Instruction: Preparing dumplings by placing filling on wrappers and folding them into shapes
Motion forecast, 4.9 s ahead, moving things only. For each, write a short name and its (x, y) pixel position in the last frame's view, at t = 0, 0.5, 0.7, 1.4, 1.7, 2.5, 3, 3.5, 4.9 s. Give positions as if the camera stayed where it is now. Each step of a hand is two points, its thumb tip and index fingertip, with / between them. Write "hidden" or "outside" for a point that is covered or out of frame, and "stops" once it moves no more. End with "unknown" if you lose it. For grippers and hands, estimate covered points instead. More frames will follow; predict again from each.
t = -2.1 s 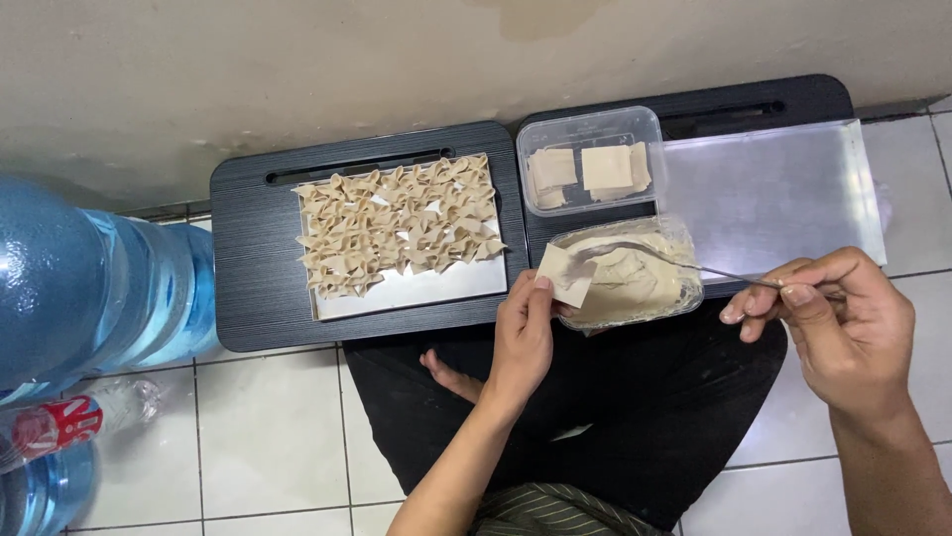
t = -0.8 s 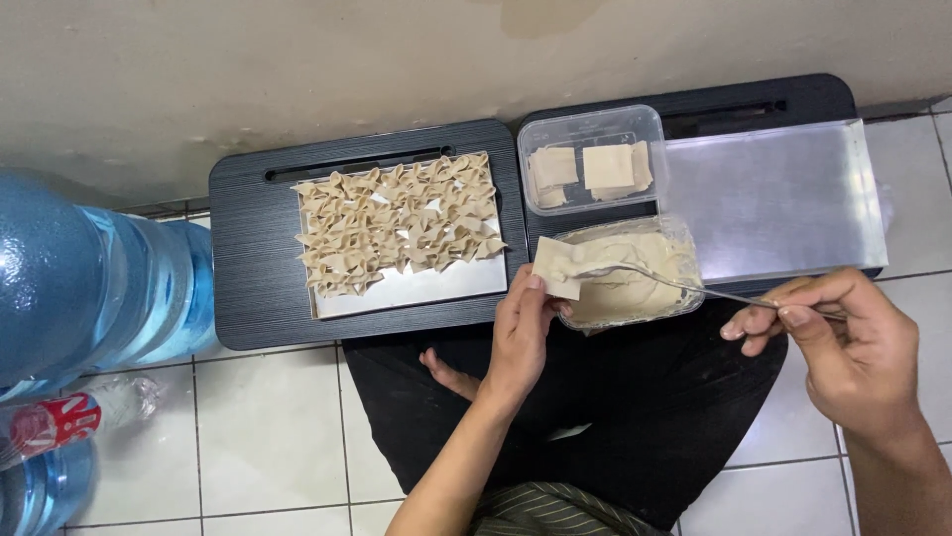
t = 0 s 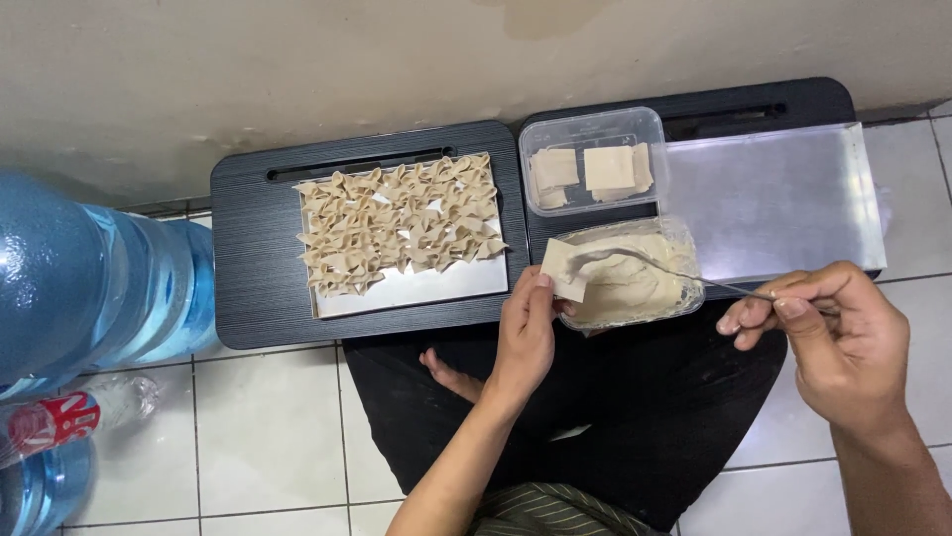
metal fork: (696, 280) (699, 279) (699, 276) (702, 270) (712, 269) (665, 286) (695, 298) (683, 296) (706, 279)
right hand: (780, 301)/(784, 304) (793, 300)/(792, 305) (795, 302)/(794, 305) (807, 298)/(808, 298) (815, 295)/(815, 295) (743, 305)/(733, 307) (782, 323)/(784, 321) (761, 319)/(764, 319) (815, 309)/(817, 307)

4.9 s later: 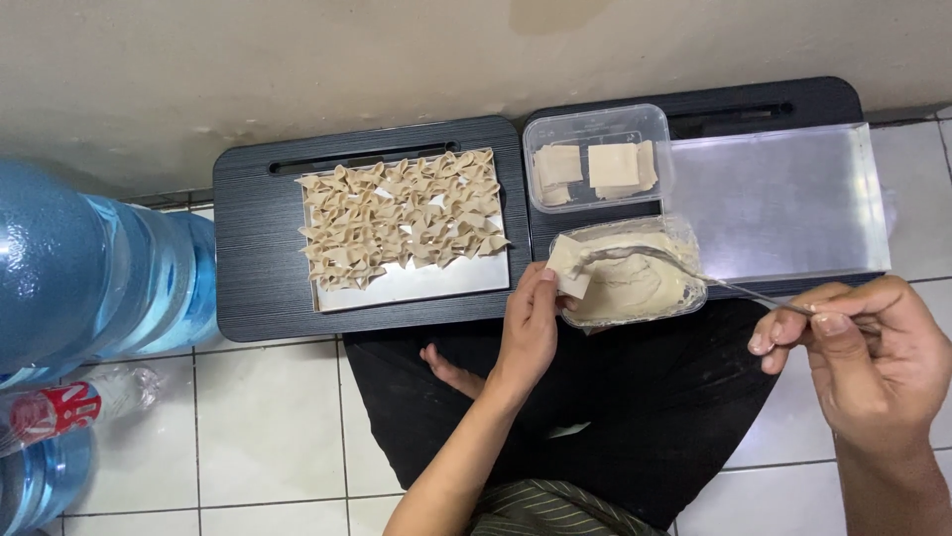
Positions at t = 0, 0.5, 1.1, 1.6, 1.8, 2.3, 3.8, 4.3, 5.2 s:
metal fork: (714, 281) (725, 279) (727, 279) (725, 276) (758, 273) (750, 296) (693, 296) (713, 273) (705, 285)
square dumpling wrapper: (570, 266) (572, 266) (570, 266) (573, 267) (574, 263) (615, 230) (676, 238) (693, 239) (680, 242)
left hand: (550, 277)/(578, 278) (552, 274)/(579, 269) (550, 273)/(578, 279) (552, 277)/(578, 285) (552, 272)/(580, 270) (598, 253)/(615, 213) (656, 238)/(678, 201) (667, 240)/(696, 203) (651, 245)/(681, 218)
right hand: (825, 313)/(827, 312) (845, 311)/(844, 312) (848, 312)/(846, 308) (833, 305)/(832, 306) (863, 303)/(857, 304) (838, 330)/(838, 336) (752, 325)/(752, 328) (778, 305)/(780, 308) (766, 314)/(766, 310)

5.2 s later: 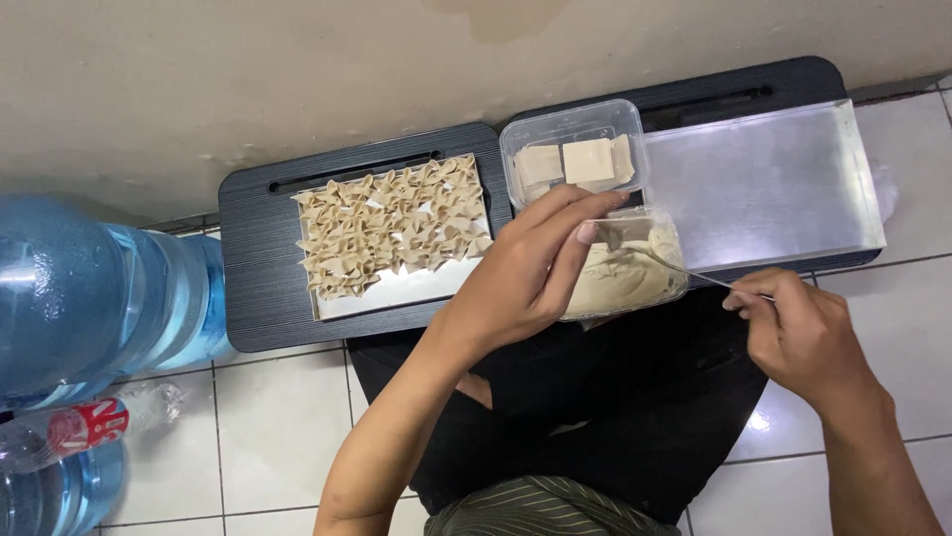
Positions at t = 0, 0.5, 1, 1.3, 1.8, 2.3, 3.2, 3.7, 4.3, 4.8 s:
metal fork: (687, 271) (699, 276) (669, 261) (668, 263) (709, 273) (782, 266) (753, 275) (676, 255) (682, 265) (703, 254)
square dumpling wrapper: (619, 223) (561, 222) (545, 238) (539, 236) (540, 239) (543, 239) (554, 241) (561, 236) (557, 235) (565, 240)
left hand: (590, 228)/(620, 201) (530, 224)/(560, 218) (513, 237)/(543, 253) (509, 238)/(542, 243) (514, 240)/(543, 241) (515, 239)/(545, 238) (523, 241)/(556, 240) (528, 237)/(558, 241) (524, 234)/(554, 230) (535, 240)/(561, 232)
right hand: (750, 296)/(748, 292) (763, 290)/(769, 288) (703, 270)/(709, 265) (714, 291)/(683, 262) (780, 313)/(764, 291) (926, 319)/(880, 284) (861, 289)/(824, 272) (732, 256)/(704, 247) (751, 263)/(720, 255) (784, 256)/(754, 246)

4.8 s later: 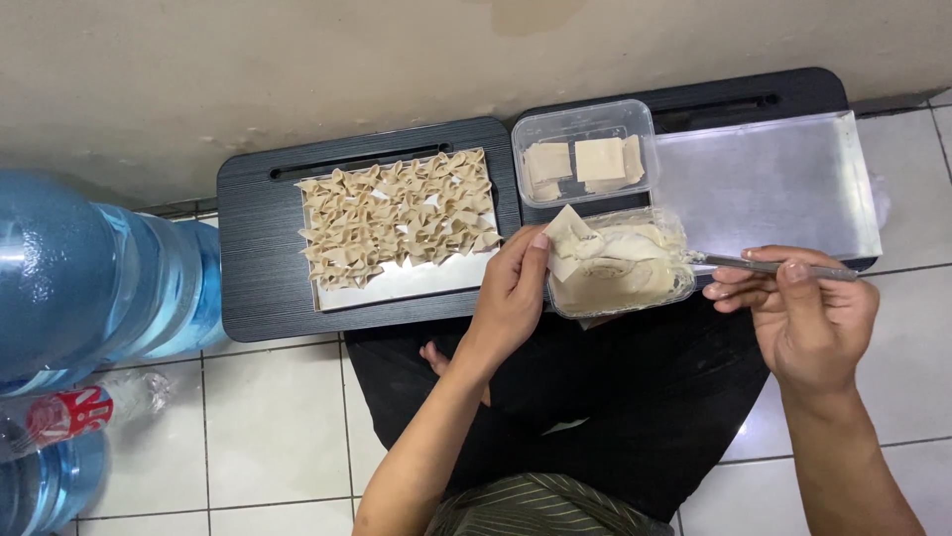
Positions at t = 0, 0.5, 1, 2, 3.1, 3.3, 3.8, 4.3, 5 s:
metal fork: (707, 261) (702, 277) (682, 264) (689, 245) (663, 245) (653, 249) (643, 245) (639, 227) (640, 244)
square dumpling wrapper: (573, 243) (571, 248) (575, 257) (569, 257) (558, 254) (556, 254) (560, 255) (552, 252) (541, 250)
left hand: (543, 241)/(568, 234) (545, 245)/(572, 249) (549, 259)/(579, 268) (542, 258)/(568, 274) (533, 261)/(562, 267) (530, 261)/(564, 258) (534, 263)/(565, 248) (525, 261)/(560, 253) (515, 260)/(549, 255)
right hand: (787, 265)/(757, 255) (755, 298)/(739, 280) (725, 278)/(709, 264) (743, 246)/(722, 237) (712, 266)/(685, 262) (704, 272)/(673, 267) (693, 260)/(663, 252) (683, 231)/(656, 222) (688, 241)/(651, 245)

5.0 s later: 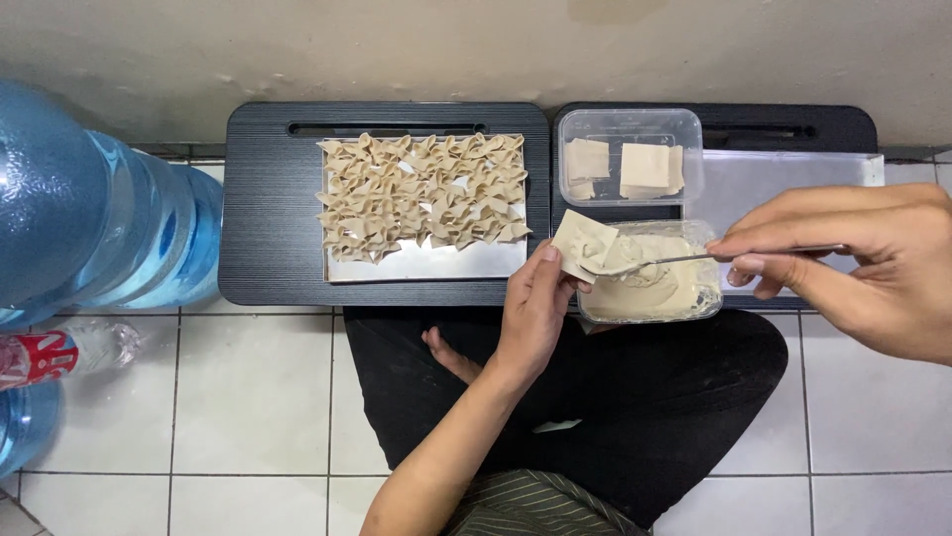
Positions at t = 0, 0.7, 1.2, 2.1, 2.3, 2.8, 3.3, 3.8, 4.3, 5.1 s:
metal fork: (705, 256) (698, 255) (698, 257) (698, 255) (705, 244) (716, 227) (737, 218) (737, 226) (747, 249) (754, 236)
left hand: (553, 253)/(590, 252) (555, 259)/(587, 239) (564, 257)/(594, 245) (561, 254)/(596, 253) (560, 252)/(596, 256) (564, 247)/(591, 271) stops
right hand: (759, 260)/(719, 258) (746, 275)/(727, 256) (760, 292)/(722, 259) (734, 294)/(713, 275) (750, 268)/(728, 254) (755, 235)/(739, 228) (795, 206)/(769, 210) (802, 225)/(774, 221) (827, 260)/(793, 252) (853, 241)/(801, 242)

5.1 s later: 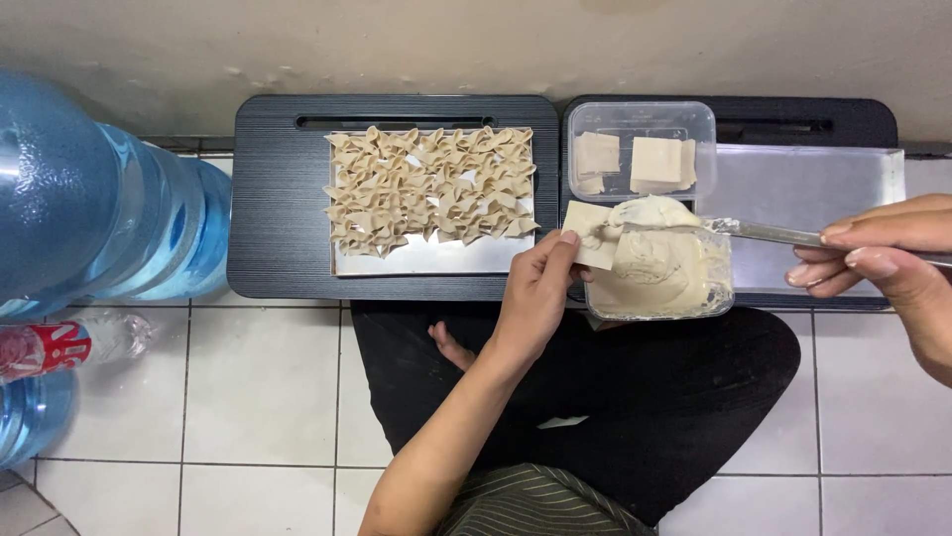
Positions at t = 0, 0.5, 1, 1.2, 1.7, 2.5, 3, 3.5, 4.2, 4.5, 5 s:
metal fork: (766, 234) (752, 246) (719, 248) (739, 239) (765, 238) (776, 226) (786, 224) (765, 249) (751, 247) (751, 249) (770, 241)
left hand: (571, 238)/(597, 269) (566, 240)/(606, 243) (555, 236)/(596, 251) (555, 235)/(589, 258) (551, 233)/(588, 248) stops
right hand: (870, 240)/(815, 240) (824, 253)/(791, 244) (778, 258)/(760, 251) (822, 250)/(788, 237) (891, 259)/(835, 233) (919, 247)/(853, 233) (891, 251)/(894, 274) (882, 259)/(822, 254) (876, 258)/(832, 239) (883, 261)/(835, 240) (935, 261)/(871, 240)

